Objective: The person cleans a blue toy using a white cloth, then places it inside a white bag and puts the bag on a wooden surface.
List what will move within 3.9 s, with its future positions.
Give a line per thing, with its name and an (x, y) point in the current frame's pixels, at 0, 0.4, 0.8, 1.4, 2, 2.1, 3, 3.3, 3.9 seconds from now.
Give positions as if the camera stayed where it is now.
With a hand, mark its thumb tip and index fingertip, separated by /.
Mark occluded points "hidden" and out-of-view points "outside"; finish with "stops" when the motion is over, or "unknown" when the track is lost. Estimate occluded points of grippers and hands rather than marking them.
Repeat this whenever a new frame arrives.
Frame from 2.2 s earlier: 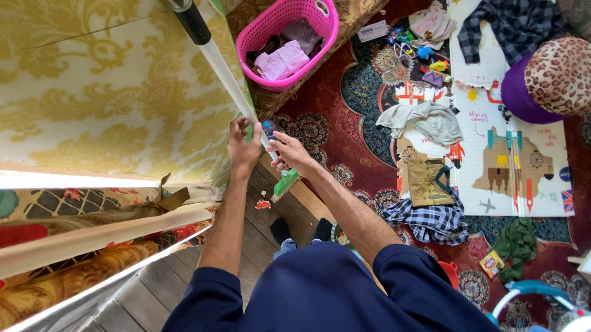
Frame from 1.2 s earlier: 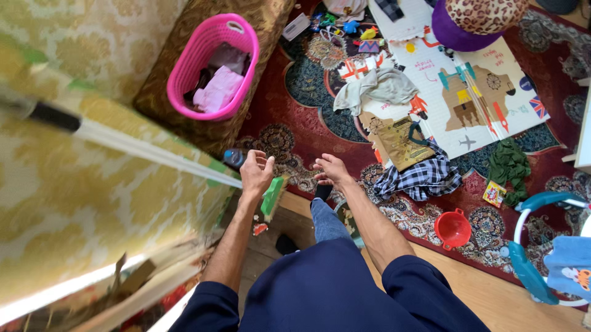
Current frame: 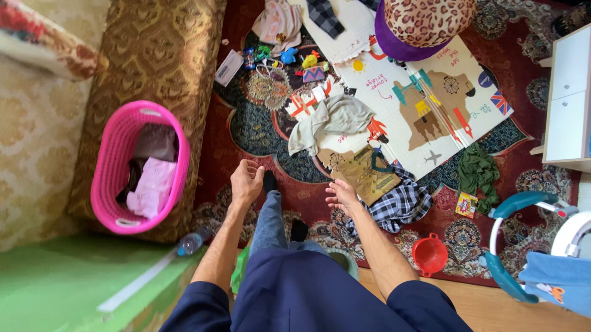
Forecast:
small purple toy: hidden hidden hidden (276, 82) (276, 82) (276, 82) (276, 82) (278, 76) (279, 68)
left hand: (263, 167)/(254, 166) (259, 130)/(252, 131) (246, 97)/(241, 99) (231, 58)/(225, 60) (228, 46)/(223, 47) (230, 44)/(225, 45) (255, 75)/(253, 75) (256, 76)/(253, 77) (254, 70)/(251, 70)
right hand: (331, 184)/(335, 180) (325, 157)/(330, 156) (317, 113)/(325, 112) (299, 73)/(304, 77) (288, 53)/(293, 58) (288, 54)/(292, 60) (282, 77)/(289, 75) (280, 84)/(286, 78) (280, 75)/(283, 75)

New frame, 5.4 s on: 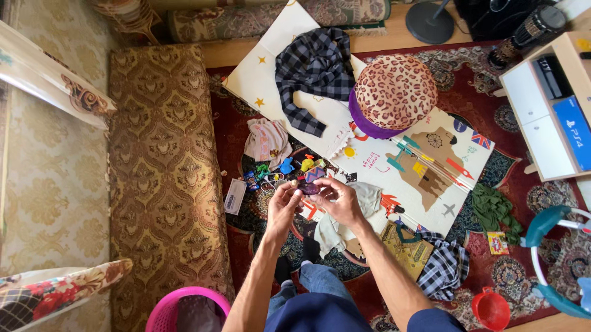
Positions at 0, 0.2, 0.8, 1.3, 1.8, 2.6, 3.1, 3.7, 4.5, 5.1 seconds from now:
small purple toy: (309, 188) (309, 189) (328, 197) (402, 221) (495, 242) (559, 192) outside outside outside outside
left hand: (299, 193)/(297, 186) (298, 194)/(298, 186) (319, 201)/(316, 194) (394, 222)/(390, 214) (490, 239)/(487, 234) (558, 189)/(550, 184) outside outside outside outside
right hand: (313, 198)/(314, 185) (315, 199)/(317, 185) (333, 207)/(336, 196) (409, 232)/(413, 218) (500, 254)/(499, 244) (572, 201)/(572, 195) outside outside outside outside

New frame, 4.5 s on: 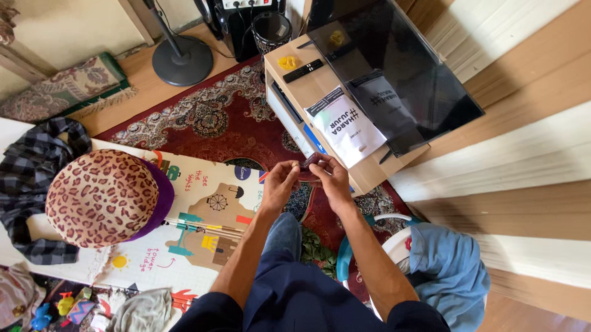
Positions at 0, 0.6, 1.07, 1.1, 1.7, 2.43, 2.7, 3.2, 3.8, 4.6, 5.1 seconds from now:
small purple toy: (311, 161) (309, 97) (307, 61) (307, 60) (298, 55) (301, 62) (303, 63) stops
left hand: (297, 168)/(299, 165) (300, 111)/(299, 112) (301, 80)/(299, 82) (301, 78)/(298, 81) (296, 75)/(292, 75) (288, 86)/(283, 82) (286, 85)/(280, 81) (283, 87)/(277, 85) (286, 110)/(278, 108) (290, 161)/(279, 159) (266, 208)/(255, 209)
right hand: (313, 167)/(315, 157) (314, 107)/(314, 104) (308, 76)/(310, 75) (308, 75)/(310, 74) (298, 68)/(300, 67) (302, 75)/(306, 73) (305, 77)/(311, 73) (321, 82)/(326, 77) (320, 102)/(324, 97) (315, 144)/(313, 132) (288, 180)/(283, 166)

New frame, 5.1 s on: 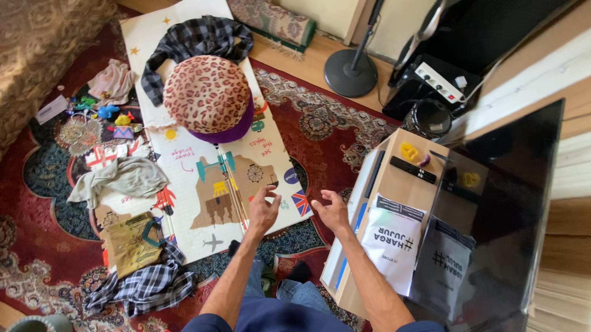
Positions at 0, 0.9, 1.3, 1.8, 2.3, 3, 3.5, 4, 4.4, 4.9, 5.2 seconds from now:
left hand: (280, 196)/(274, 187) (180, 129)/(174, 120) (138, 102)/(132, 92) (89, 77)/(82, 68) (48, 64)/(41, 56) outside outside outside outside (1, 70)/(8, 66) (32, 79)/(35, 75)
right hand: (314, 202)/(323, 191) (220, 129)/(236, 118) (181, 104)/(198, 95) (148, 87)/(164, 80) (125, 83)/(141, 77) (75, 87)/(95, 83) (55, 94)/(74, 89) (60, 96)/(82, 93) (57, 91)/(78, 90) (57, 97)/(77, 97) (89, 110)/(104, 109)

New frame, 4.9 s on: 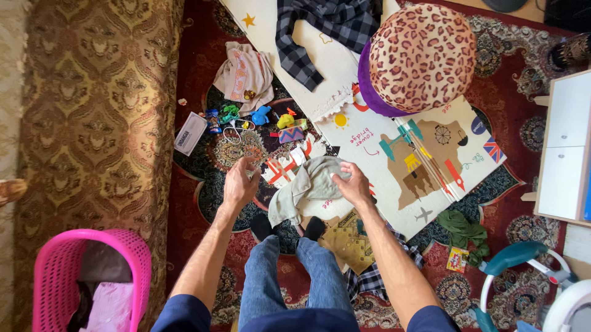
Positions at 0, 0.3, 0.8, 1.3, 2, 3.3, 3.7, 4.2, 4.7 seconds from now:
zigzag-patterned zip pouch with blue back: (291, 135) (291, 135) (291, 135) (296, 140) (298, 144) (305, 150) (305, 151) (313, 141) (311, 148)
left hand: (257, 170)/(252, 160) (263, 159)/(258, 151) (280, 147)/(276, 139) (286, 143)/(282, 134) (286, 147)/(282, 137) (303, 156)/(300, 155) (306, 158)/(301, 157) (308, 162)/(303, 162) (312, 163)/(304, 156)
right hand: (332, 176)/(342, 164) (323, 166)/(332, 156) (314, 156)/(321, 148) (303, 140)/(306, 128) (303, 145)/(303, 142) (303, 163)/(307, 160) (306, 160)/(309, 159) (326, 138)/(329, 138) (315, 151)/(316, 150)

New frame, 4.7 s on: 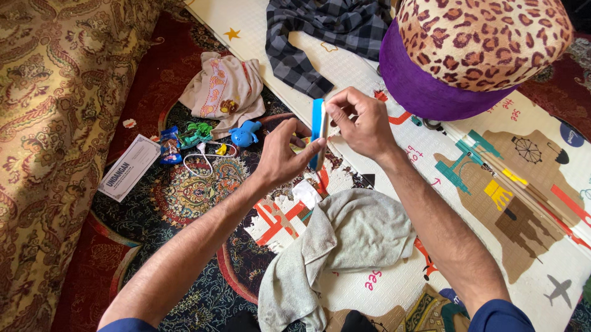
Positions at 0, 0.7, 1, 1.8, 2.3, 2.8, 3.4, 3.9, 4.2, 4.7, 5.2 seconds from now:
zigzag-patterned zip pouch with blue back: (319, 132) (307, 125) (308, 126) (312, 137) (307, 130) (304, 129) (313, 117) (321, 113) (316, 125) (303, 144) (266, 159)
left hand: (323, 143)/(306, 138) (309, 132)/(301, 132) (297, 128)/(289, 129) (310, 132)/(302, 114) (303, 135)/(296, 132) (304, 139)/(296, 137) (306, 141)/(302, 140) (308, 142)/(304, 138) (304, 148)/(300, 130) (297, 142)/(303, 130) (261, 153)/(261, 154)
right hand: (329, 105)/(331, 107) (318, 125)/(321, 102) (330, 117)/(331, 97) (324, 127)/(320, 121) (313, 133)/(316, 129) (309, 134)/(311, 131) (331, 112)/(332, 112) (350, 98)/(353, 97) (342, 108)/(345, 110) (326, 118)/(327, 112) (325, 170)/(327, 168)

